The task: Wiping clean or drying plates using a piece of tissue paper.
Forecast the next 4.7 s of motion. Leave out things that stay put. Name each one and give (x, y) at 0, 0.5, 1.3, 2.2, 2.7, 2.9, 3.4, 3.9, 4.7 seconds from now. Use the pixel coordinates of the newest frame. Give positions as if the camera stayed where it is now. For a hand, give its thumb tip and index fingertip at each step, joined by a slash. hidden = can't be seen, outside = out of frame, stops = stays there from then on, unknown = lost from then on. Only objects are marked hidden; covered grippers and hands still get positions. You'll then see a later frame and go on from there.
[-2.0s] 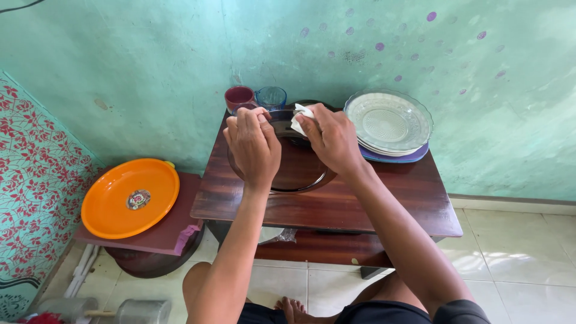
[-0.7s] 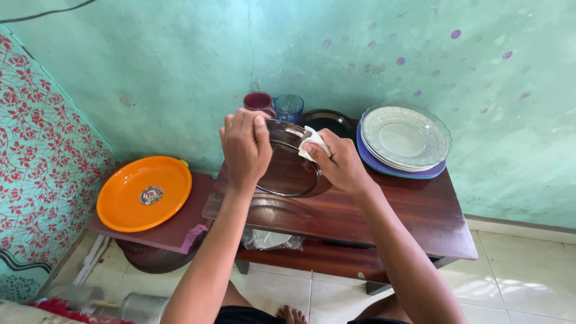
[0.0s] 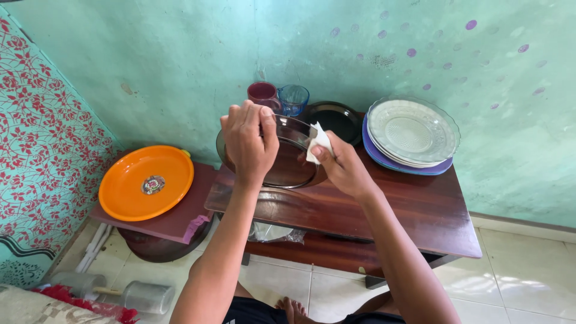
smoky brown glass plate: (272, 152) (264, 146) (273, 151) (295, 159) (284, 146) (281, 145) (279, 149) (286, 145) (287, 142)
white tissue paper: (318, 143) (295, 134) (301, 138) (308, 139) (309, 110) (292, 115) (312, 96) (317, 103) (321, 104)
left hand: (272, 111)/(271, 121) (261, 104)/(260, 116) (259, 102)/(260, 118) (254, 134)/(253, 143) (279, 99)/(273, 122) (272, 101)/(269, 123) (271, 109)/(265, 132) (276, 105)/(267, 130) (271, 101)/(265, 124)
right hand: (313, 146)/(310, 147) (296, 131)/(306, 98) (291, 138)/(293, 133) (299, 141)/(300, 128) (305, 114)/(302, 95) (294, 114)/(294, 85) (300, 99)/(323, 73) (314, 110)/(318, 107) (319, 110)/(321, 107)

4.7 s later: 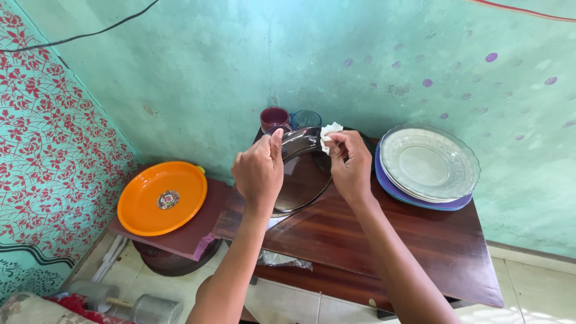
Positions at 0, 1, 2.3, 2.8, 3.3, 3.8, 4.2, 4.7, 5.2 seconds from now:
smoky brown glass plate: (293, 173) (295, 178) (319, 173) (321, 172) (331, 175) (329, 175) (319, 173) (289, 178) (302, 184)
white tissue paper: (329, 135) (327, 147) (354, 167) (365, 180) (369, 170) (356, 152) (355, 161) (324, 155) (333, 154)
left hand: (279, 132)/(272, 153) (290, 132)/(285, 152) (312, 134)/(315, 139) (315, 124)/(317, 130) (332, 127)/(332, 134) (332, 127)/(330, 133) (314, 130)/(314, 134) (276, 167)/(251, 158) (279, 179)/(262, 167)
right hand: (327, 141)/(330, 138) (333, 149)/(332, 144) (346, 173)/(341, 169) (359, 182)/(360, 181) (367, 170)/(364, 156) (353, 151)/(357, 158) (348, 163)/(354, 167) (317, 156)/(322, 154) (332, 151)/(333, 149)

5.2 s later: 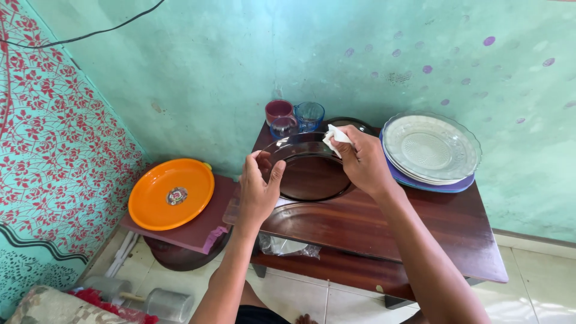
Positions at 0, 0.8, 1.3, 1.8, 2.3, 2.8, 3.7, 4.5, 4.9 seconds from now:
smoky brown glass plate: (306, 168) (306, 162) (306, 165) (310, 165) (312, 165) (326, 167) (345, 169) (327, 162) (322, 162)
white tissue paper: (336, 139) (343, 125) (333, 125) (332, 122) (341, 125) (365, 150) (376, 153) (367, 153) (371, 167)
left hand: (284, 163)/(267, 154) (296, 133)/(292, 129) (297, 132)/(295, 127) (299, 140)/(303, 124) (312, 135)/(308, 126) (329, 135)/(322, 133) (361, 116)/(353, 130) (320, 112)/(317, 131) (307, 116)/(309, 133)
right hand: (335, 135)/(336, 133) (334, 134)/(340, 131) (320, 144)/(320, 135) (321, 142)/(316, 133) (337, 148)/(327, 136) (361, 149)/(377, 133) (375, 149)/(379, 154) (359, 149)/(365, 144) (362, 163)/(364, 161)

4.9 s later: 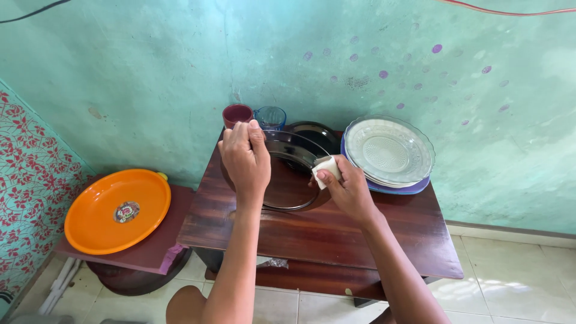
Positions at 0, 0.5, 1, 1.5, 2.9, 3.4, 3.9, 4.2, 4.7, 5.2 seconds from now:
smoky brown glass plate: (277, 170) (270, 171) (243, 174) (237, 178) (242, 176) (234, 172) (238, 176) (248, 175) (252, 177) (270, 181)
white tissue paper: (327, 171) (321, 172) (280, 148) (275, 157) (283, 163) (283, 144) (268, 163) (278, 173) (297, 187) (285, 156)
left hand: (257, 123)/(262, 141) (241, 127)/(247, 143) (180, 154)/(197, 167) (227, 125)/(227, 144) (241, 113)/(238, 136) (229, 116)/(231, 140) (206, 124)/(211, 149) (231, 112)/(225, 136) (250, 110)/(244, 133) (222, 152)/(237, 169)
right hand: (317, 168)/(320, 165) (317, 171)/(312, 175) (266, 146)/(273, 149) (262, 155)/(264, 152) (277, 161)/(285, 140) (281, 150)/(283, 141) (264, 167)/(262, 155) (268, 179)/(266, 158) (289, 190)/(288, 193) (280, 150)/(291, 153)

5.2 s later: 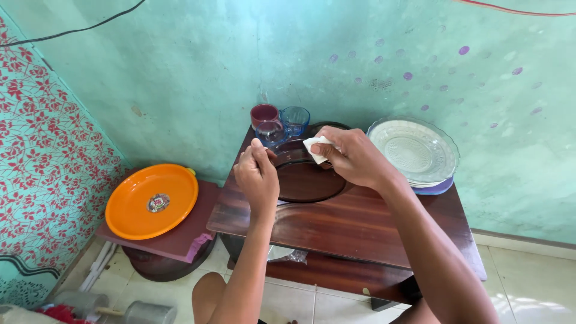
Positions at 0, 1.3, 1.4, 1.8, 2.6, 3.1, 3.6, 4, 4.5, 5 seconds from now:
white tissue paper: (317, 148) (340, 153) (324, 144) (344, 159) (325, 142) (319, 136) (323, 142) (343, 171) (332, 152) (323, 147)
left hand: (258, 142)/(270, 159) (291, 145)/(275, 126) (294, 147)/(281, 129) (283, 145)/(270, 131) (299, 132)/(288, 142) (285, 134)/(277, 148) (288, 135)/(278, 151) (256, 135)/(252, 156) (260, 117)/(261, 144) (250, 126)/(259, 150)
right hand: (313, 143)/(322, 146) (337, 148)/(334, 154) (320, 143)/(326, 147) (339, 157)/(331, 161) (312, 149)/(321, 142) (306, 137)/(312, 120) (313, 145)/(323, 115) (337, 167)/(330, 163) (322, 155)/(317, 164) (314, 147)/(315, 155)

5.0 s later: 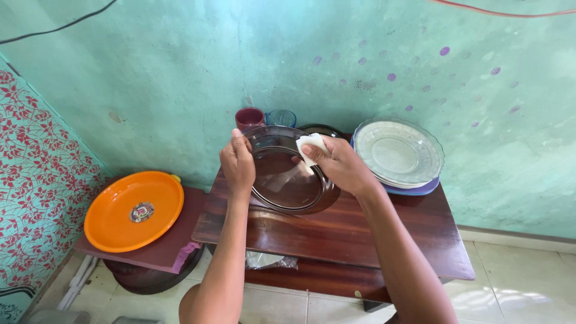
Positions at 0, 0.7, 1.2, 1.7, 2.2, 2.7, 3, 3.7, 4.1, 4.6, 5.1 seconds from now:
smoky brown glass plate: (286, 169) (280, 168) (278, 168) (279, 167) (287, 169) (319, 176) (318, 174) (326, 171) (321, 171) (321, 169) (316, 167)
white tissue paper: (311, 148) (323, 175) (323, 179) (309, 155) (333, 155) (358, 136) (350, 132) (333, 132) (357, 164) (355, 135) (358, 152)
left hand: (237, 130)/(247, 154) (273, 127)/(273, 140) (257, 121)/(262, 142) (259, 118)/(261, 139) (252, 144)/(248, 160) (282, 156)/(285, 172) (287, 156)/(289, 172) (297, 153)/(296, 166) (282, 151)/(283, 169) (283, 144)/(282, 171) (276, 136)/(275, 161)
right hand: (303, 149)/(304, 157) (316, 173)/(310, 184) (316, 183)/(305, 186) (299, 161)/(301, 160) (327, 157)/(326, 157) (345, 142)/(373, 129) (340, 153)/(347, 146) (334, 167)/(326, 143) (357, 182)/(360, 161) (344, 151)/(341, 141) (354, 152)/(357, 152)

